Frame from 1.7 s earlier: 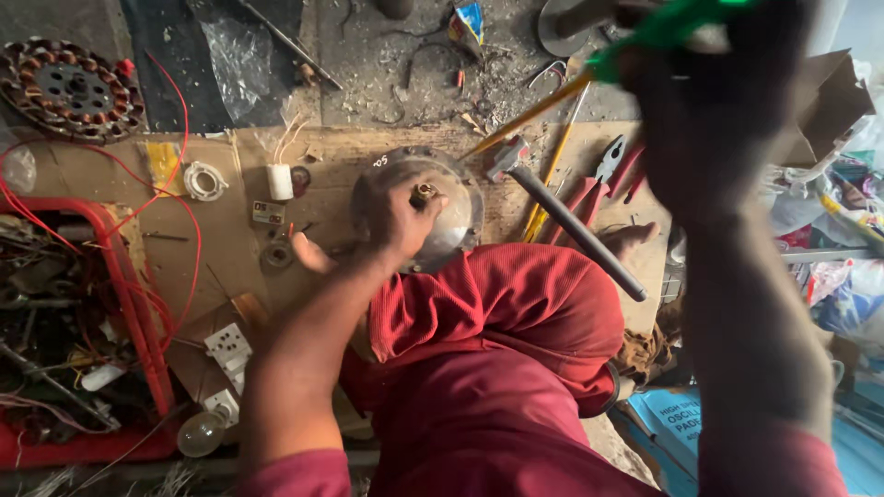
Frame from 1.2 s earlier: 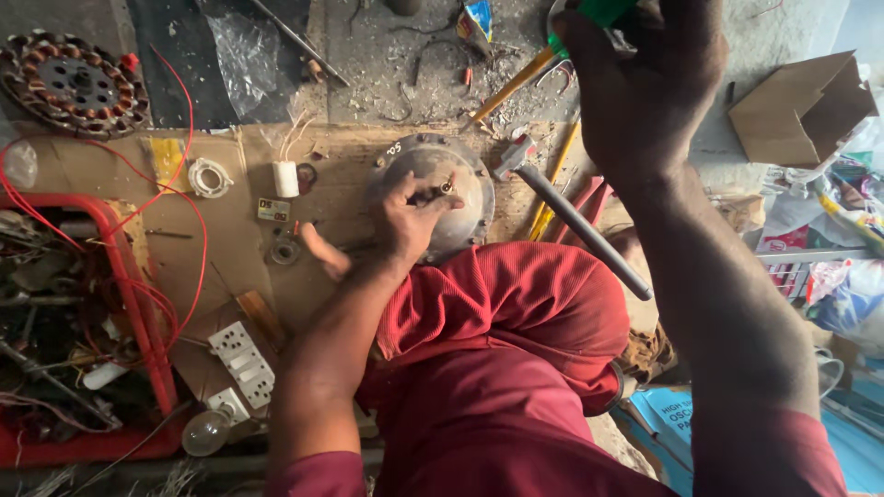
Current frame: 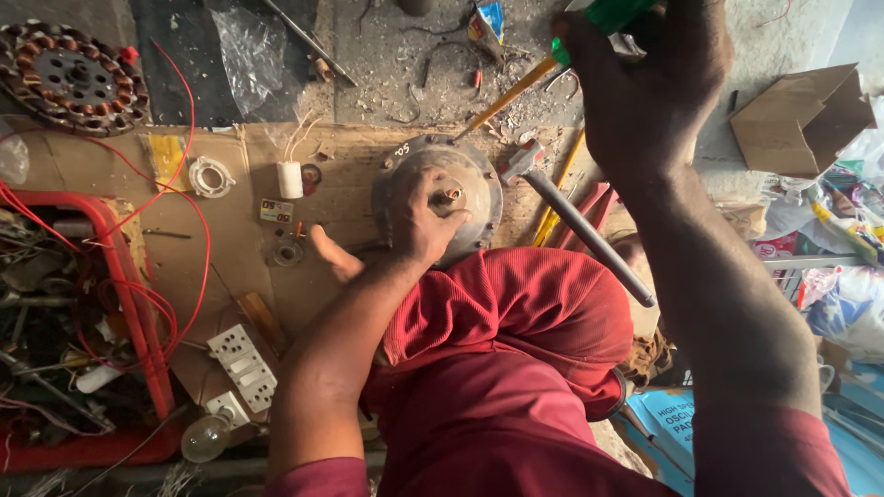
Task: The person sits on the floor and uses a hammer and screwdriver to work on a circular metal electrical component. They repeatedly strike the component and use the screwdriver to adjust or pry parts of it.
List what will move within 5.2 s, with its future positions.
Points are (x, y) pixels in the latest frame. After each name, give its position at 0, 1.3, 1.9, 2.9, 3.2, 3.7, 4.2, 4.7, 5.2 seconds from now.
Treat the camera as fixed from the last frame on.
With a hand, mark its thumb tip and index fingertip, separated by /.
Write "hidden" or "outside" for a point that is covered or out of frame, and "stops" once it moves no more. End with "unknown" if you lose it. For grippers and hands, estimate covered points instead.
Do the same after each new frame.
green-handled screwdriver with yellow shaft: (550, 62) (529, 31) (511, 57) (539, 56) (535, 49) (668, 38) (684, 85) (520, 133) (490, 145)
left hand: (468, 214)/(445, 177) (518, 62)/(505, 38) (481, 117)/(472, 92) (443, 149)/(456, 130) (450, 143)/(455, 134) (444, 145)/(444, 130) (450, 121)/(449, 116) (488, 152)/(489, 137) (374, 180)/(365, 169)
right hand: (572, 29)/(615, 1) (502, 30)/outside (487, 74)/(500, 42) (509, 78)/(524, 41) (517, 76)/(523, 42) (622, 78)/(644, 38) (642, 113)/(657, 83) (495, 145)/(505, 151) (470, 145)/(478, 145)

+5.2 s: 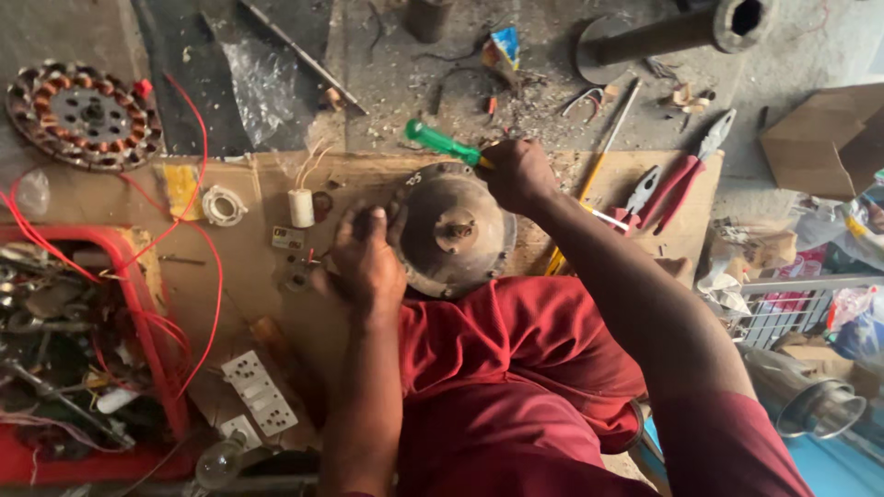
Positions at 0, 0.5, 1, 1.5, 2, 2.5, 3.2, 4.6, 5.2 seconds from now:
green-handled screwdriver with yellow shaft: (497, 168) (484, 167) (490, 177) (491, 181) (645, 146) (682, 215) (642, 214) (634, 214) (654, 219)
round metal fan motor housing: (452, 229) (451, 230) (449, 229) (447, 232) (447, 220) (447, 224) (448, 227) (443, 227) (441, 210)
left hand: (379, 207)/(370, 195) (385, 205)/(374, 195) (388, 204)/(380, 196) (393, 202)/(384, 192) (413, 191)/(414, 180) (451, 185)/(463, 187) (457, 195)/(463, 204) (449, 200)/(456, 208) (381, 176)/(376, 176)
right hand: (477, 169)/(484, 168) (471, 166)/(474, 166) (462, 173)/(472, 173) (464, 171)/(477, 170) (659, 133)/(650, 99) (713, 200)/outside (658, 200)/(774, 172) (769, 128)/(727, 135) (819, 175)/(769, 181)

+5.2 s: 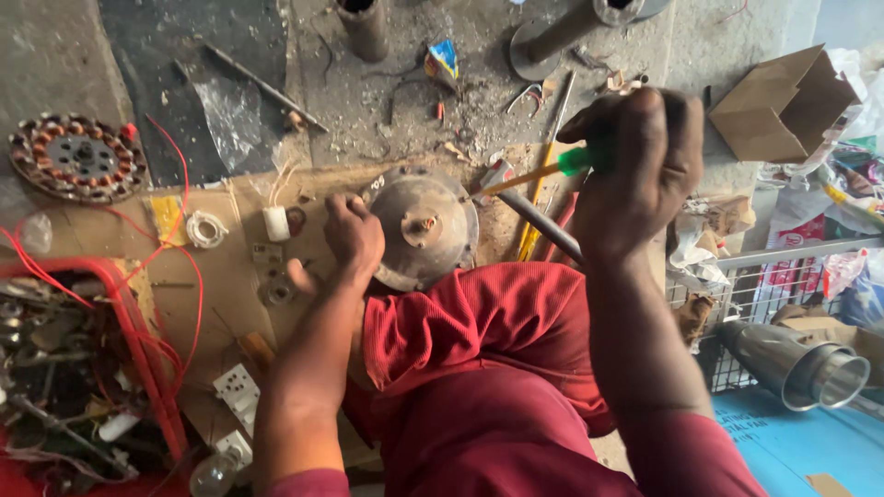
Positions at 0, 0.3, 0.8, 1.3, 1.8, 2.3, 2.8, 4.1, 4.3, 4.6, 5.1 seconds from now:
green-handled screwdriver with yellow shaft: (550, 170) (559, 169) (526, 203) (529, 162) (553, 144) (550, 150) (545, 162) (586, 132) (574, 185) (572, 194) (572, 194)
left hand: (355, 198)/(351, 200) (354, 206)/(351, 202) (349, 205)/(348, 202) (353, 205)/(352, 207) (360, 207)/(359, 205) (361, 205)/(361, 205) (361, 203)/(363, 204) (366, 197)/(361, 199) (359, 193)/(360, 188) (366, 193)/(367, 188) (383, 204)/(384, 202)
right hand: (661, 103)/(633, 120) (731, 92)/(664, 129) (713, 135)/(671, 148) (603, 106)/(581, 107) (648, 48)/(630, 67) (636, 60)/(608, 72) (632, 82)/(612, 82) (579, 160)/(575, 158) (563, 177)/(562, 171) (498, 194)/(502, 185) (473, 209)/(472, 208)

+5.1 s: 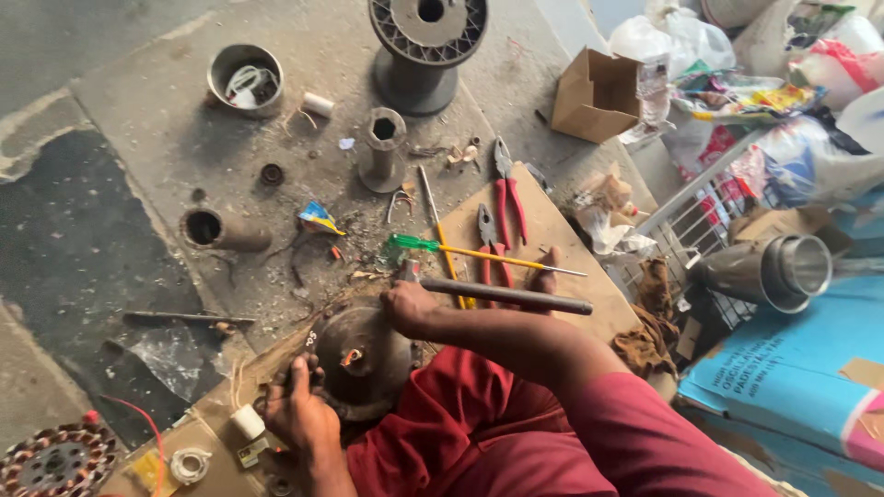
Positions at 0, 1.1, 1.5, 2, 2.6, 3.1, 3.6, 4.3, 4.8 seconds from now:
green-handled screwdriver with yellow shaft: (477, 254) (477, 254) (477, 254) (477, 254) (477, 254) (477, 254) (477, 254) (477, 254) (452, 245)
round metal fan motor housing: (358, 358) (330, 369) (330, 369) (359, 357) (359, 350) (360, 351) (360, 351) (365, 352) (368, 349)
left hand: (296, 362)/(296, 360) (415, 397)/(408, 381) (336, 384)/(328, 377) (309, 376)/(303, 395) (312, 377)/(320, 369) (310, 379)/(315, 374) (313, 379)/(318, 374) (315, 376)/(319, 373) (310, 362)/(324, 357)
right hand: (390, 310)/(391, 309) (429, 393)/(420, 386) (408, 323)/(400, 315) (388, 312)/(383, 304) (388, 309)/(379, 306) (378, 309)/(383, 309) (376, 307)/(385, 301) (386, 307)/(395, 299) (412, 236)/(411, 220)

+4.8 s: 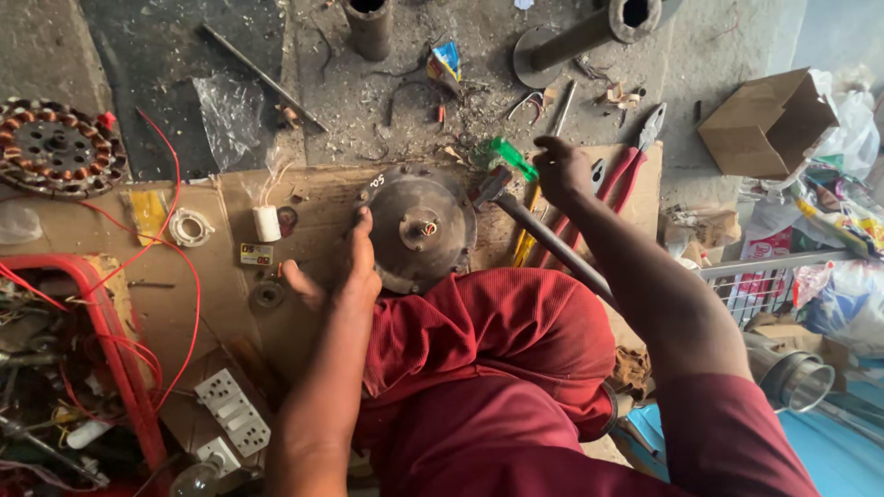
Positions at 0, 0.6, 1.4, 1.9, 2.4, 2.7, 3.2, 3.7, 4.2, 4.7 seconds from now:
green-handled screwdriver with yellow shaft: (550, 188) (598, 154) (563, 209) (559, 205) (552, 213) (557, 209) (524, 173) (566, 193) (612, 183) (586, 195)
right hand: (536, 155)/(543, 138) (593, 147)/(587, 120) (583, 193)/(670, 144) (576, 188)/(656, 137) (567, 195)/(640, 143) (618, 194)/(666, 129) (571, 135)/(580, 105) (621, 175)/(667, 117) (691, 149)/(763, 127) (622, 173)/(692, 134)

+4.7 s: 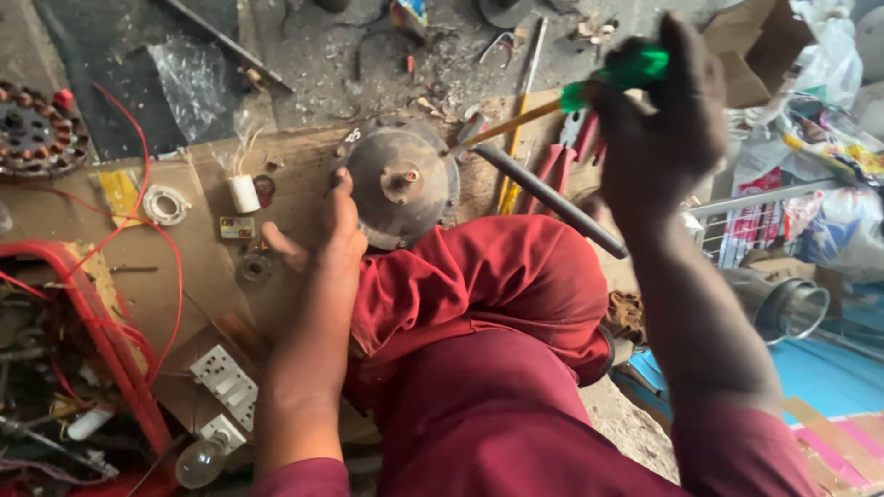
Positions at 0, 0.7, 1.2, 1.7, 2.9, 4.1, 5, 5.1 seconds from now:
green-handled screwdriver with yellow shaft: (552, 106) (591, 133) (540, 220) (519, 252) (500, 269) (514, 243) (504, 242) (504, 242)
round metal fan motor housing: (396, 181) (406, 184) (372, 151) (380, 126) (366, 143) (366, 134) stops
left hand: (343, 169)/(356, 171) (369, 161)/(378, 161) (369, 119)/(323, 118) (391, 89)/(342, 64) (381, 116)/(321, 86) (364, 106)/(311, 89) (372, 110)/(311, 84) (372, 111)/(311, 83)
right hand: (590, 81)/(655, 18) (634, 97)/(689, 53) (592, 256)/(578, 237) (576, 281)/(565, 292) (553, 329)/(546, 306) (572, 328)/(553, 302) (550, 304)/(552, 272) (550, 303)/(554, 273)

